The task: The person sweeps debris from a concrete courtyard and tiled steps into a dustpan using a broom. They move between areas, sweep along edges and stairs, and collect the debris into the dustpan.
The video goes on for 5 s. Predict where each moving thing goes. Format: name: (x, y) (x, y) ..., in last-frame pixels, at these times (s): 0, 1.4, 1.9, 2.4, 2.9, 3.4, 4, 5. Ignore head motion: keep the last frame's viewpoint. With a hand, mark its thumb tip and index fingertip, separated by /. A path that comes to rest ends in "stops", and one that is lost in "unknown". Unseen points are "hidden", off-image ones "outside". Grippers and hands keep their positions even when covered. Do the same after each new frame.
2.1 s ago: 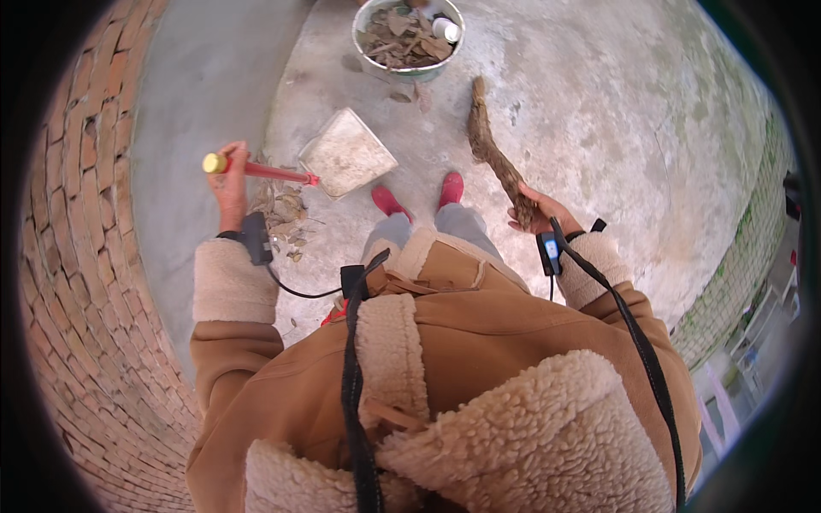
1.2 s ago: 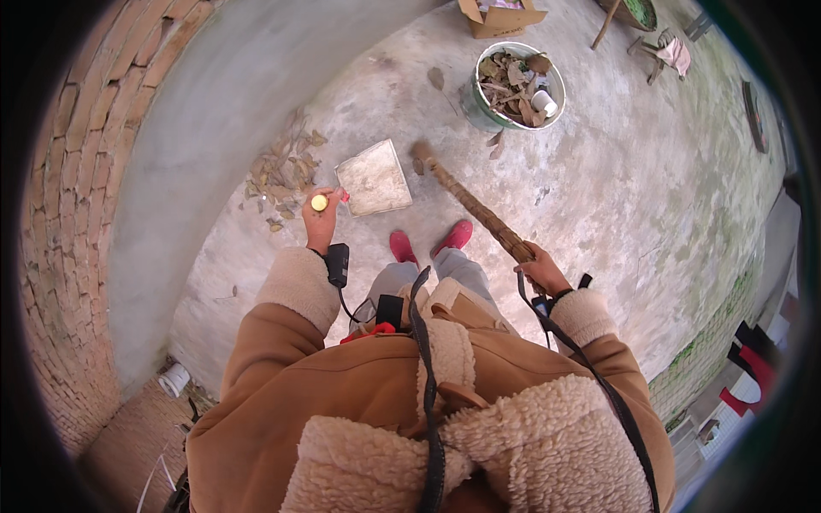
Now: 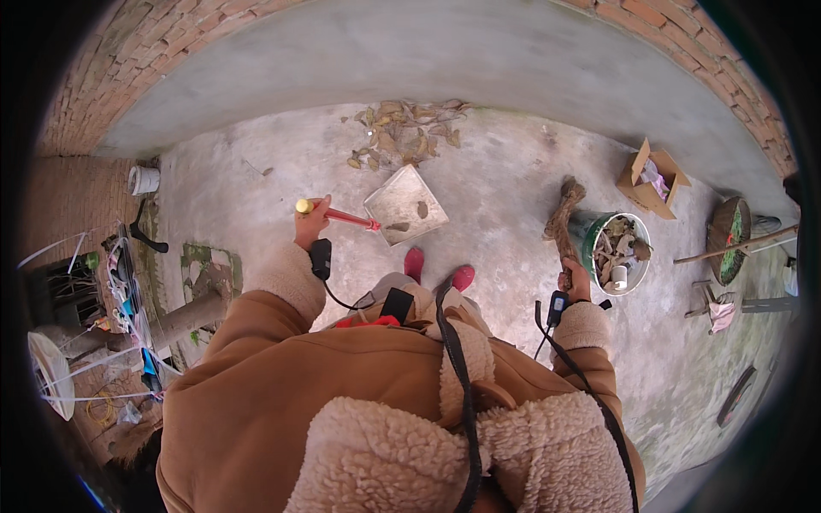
dustpan with long red handle: (400, 209) (268, 104) (263, 133) (262, 156) (250, 146) (239, 112) (237, 111) (232, 116)
straw hand broom: (562, 226) (289, 108) (334, 137) (292, 165) (355, 150) (260, 129) (265, 114) (280, 142)
pile of dry leaves: (404, 131) (286, 112) (275, 128) (264, 151) (280, 148) (244, 112) (239, 108) (260, 124)
left hand: (328, 196)/(325, 202) (233, 106)/(232, 109) (230, 144)/(229, 146) (232, 155)/(231, 158) (215, 144)/(216, 147) (215, 113)/(215, 116) (213, 113)/(213, 114) (210, 120)/(210, 122)
right hand: (565, 258)/(568, 263) (307, 146)/(322, 129) (327, 183)/(345, 173) (316, 221)/(328, 198) (348, 194)/(364, 184) (270, 169)/(281, 152) (270, 151)/(282, 133) (268, 183)/(286, 171)

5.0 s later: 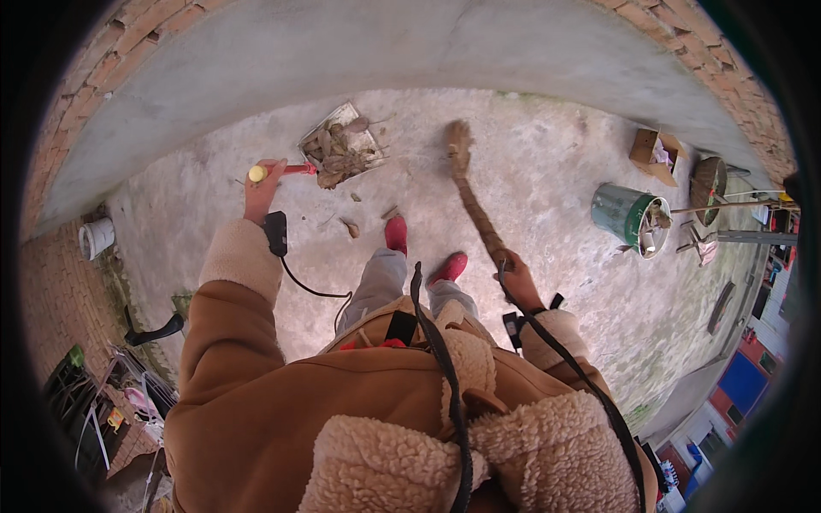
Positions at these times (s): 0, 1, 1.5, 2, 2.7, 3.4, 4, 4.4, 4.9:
dustpan with long red handle: (336, 151) (360, 316) (334, 377) (297, 382) (294, 361) (274, 333) (320, 305) (403, 256) (488, 219)
straw hand broom: (471, 203) (475, 291) (416, 331) (342, 335) (343, 247) (343, 335) (496, 233) (511, 294) (581, 227)
pile of dry leaves: (340, 150) (344, 285) (328, 365) (297, 371) (295, 353) (268, 320) (300, 289) (362, 230) (422, 190)
left hand: (284, 163)/(280, 166) (292, 421)/(296, 415) (312, 458)/(314, 454) (287, 454)/(292, 449) (277, 439)/(281, 437) (260, 437)/(263, 430) (268, 415)/(272, 410) (310, 366)/(305, 359) (388, 287)/(371, 284)
right hand: (496, 275)/(504, 250) (538, 338)/(534, 312) (474, 343)/(466, 324) (405, 375)/(403, 353) (386, 284)/(389, 278) (387, 349)/(381, 335) (515, 280)/(516, 271) (549, 326)/(546, 306) (608, 270)/(608, 252)

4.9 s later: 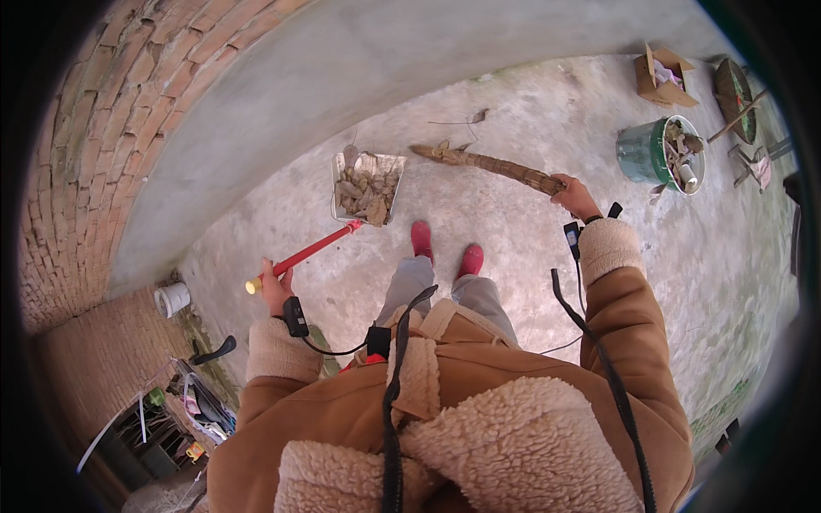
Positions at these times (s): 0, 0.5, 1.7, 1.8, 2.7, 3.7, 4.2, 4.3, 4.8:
dustpan with long red handle: (366, 194) (356, 149) (348, 133) (347, 134) (320, 143) (309, 140) (333, 134) (338, 131) (345, 129)
straw hand broom: (490, 164) (496, 177) (413, 164) (412, 161) (389, 145) (374, 165) (562, 206) (571, 200) (475, 106)
pile of dry leaves: (364, 192) (358, 147) (348, 131) (345, 134) (320, 141) (310, 139) (334, 130) (340, 128) (346, 126)
left hand: (265, 258)/(268, 262) (282, 170)/(285, 176) (325, 140)/(323, 145) (319, 144)/(315, 149) (280, 160)/(279, 165) (270, 156)/(267, 158) (279, 152)/(276, 153) (281, 150)/(279, 152) (286, 147)/(283, 147)
right hand: (555, 202)/(552, 181) (524, 263)/(535, 247) (465, 226)/(465, 198) (470, 235)/(467, 202) (451, 202)/(458, 174) (422, 223)/(433, 203) (561, 235)/(563, 241) (574, 213)/(577, 218) (487, 163)/(499, 148)

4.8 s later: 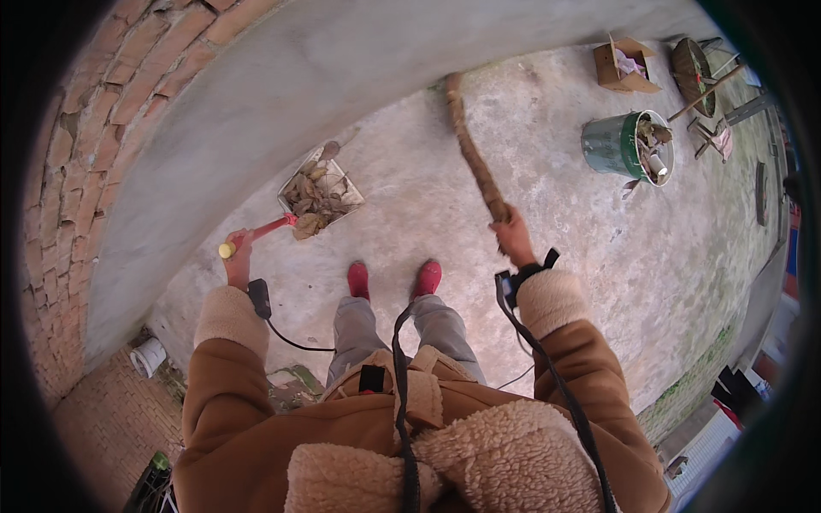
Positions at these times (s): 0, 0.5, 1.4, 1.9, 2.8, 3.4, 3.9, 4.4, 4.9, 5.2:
dustpan with long red handle: (317, 196) (251, 217) (197, 245) (194, 267) (191, 279) (432, 296) (772, 239) (782, 218) (777, 234) (781, 242)
straw hand broom: (472, 154) (384, 257) (265, 290) (266, 281) (242, 324) (529, 401) (623, 391) (711, 337) (761, 289) (761, 297)
pile of dry leaves: (317, 192) (252, 213) (198, 242) (194, 264) (192, 275) (440, 290) (774, 241) (777, 228) (775, 251) (776, 260)
left hand: (250, 232)/(246, 231) (203, 241)/(203, 243) (176, 268)/(174, 264) (169, 294)/(168, 292) (171, 301)/(179, 297) (351, 295)/(347, 295) (748, 238)/(744, 230) (765, 218)/(763, 210) (755, 250)/(757, 229) (753, 264)/(759, 244)
right hand: (493, 224)/(502, 203) (392, 357)/(410, 339) (277, 369)/(293, 351) (291, 361)/(308, 340) (279, 391)/(293, 369) (512, 450)/(522, 438) (595, 439)/(599, 429) (690, 386)/(687, 382) (733, 347)/(744, 336) (737, 351)/(746, 338)

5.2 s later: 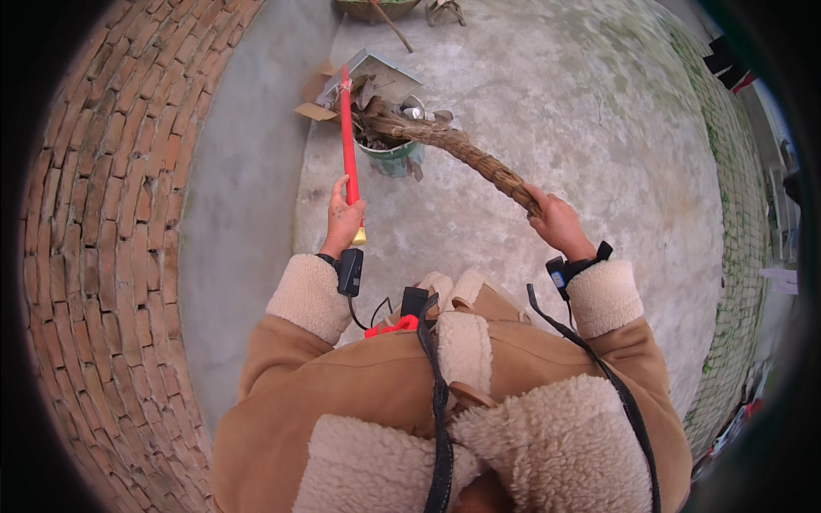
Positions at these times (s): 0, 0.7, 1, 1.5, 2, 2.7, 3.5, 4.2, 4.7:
dustpan with long red handle: (372, 87) (386, 53) (380, 55) (322, 51) (284, 113) (275, 220) (349, 229) (480, 163) (480, 135)
straw hand broom: (455, 144) (512, 111) (479, 112) (427, 149) (433, 153) (414, 171) (453, 201) (594, 161) (550, 133)
left hand: (363, 204)/(349, 178) (372, 184)/(359, 158) (374, 211)/(363, 183) (334, 198)/(319, 172) (290, 225)/(277, 207) (264, 252)/(263, 253) (308, 236)/(306, 236) (441, 164)/(444, 166) (453, 143)/(456, 146)
right hand: (534, 218)/(526, 185) (597, 205)/(596, 168) (566, 196)/(557, 161) (498, 202)/(488, 191) (544, 246)/(533, 206) (491, 266)/(500, 231) (502, 281)/(516, 259) (627, 203)/(627, 194) (597, 154)/(592, 146)

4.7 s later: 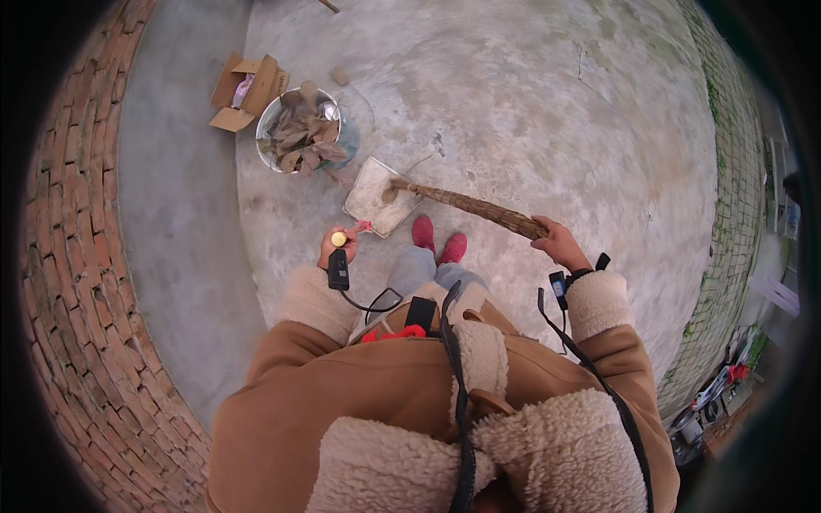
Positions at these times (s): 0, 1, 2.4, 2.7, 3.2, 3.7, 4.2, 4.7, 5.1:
dustpan with long red handle: (378, 200) (348, 175) (387, 221) (440, 249) (461, 369) (239, 387) (182, 333) (140, 315) (167, 292)
straw hand broom: (471, 205) (423, 104) (462, 222) (527, 251) (604, 320) (464, 369) (399, 358) (348, 350) (297, 306)
left hand: (341, 227)/(347, 224) (327, 217)/(331, 219) (371, 260)/(379, 253) (400, 302)/(406, 300) (401, 446)/(402, 433) (327, 438)/(303, 419) (286, 402)/(254, 387) (258, 401)/(226, 382) (267, 390)/(239, 370)
right hand: (537, 246)/(536, 222) (477, 143)/(470, 133) (525, 280)/(523, 252) (594, 317)/(597, 288) (652, 382)/(668, 359) (565, 396)/(573, 367) (526, 388)/(520, 372) (491, 382)/(462, 371) (394, 323)/(376, 313)

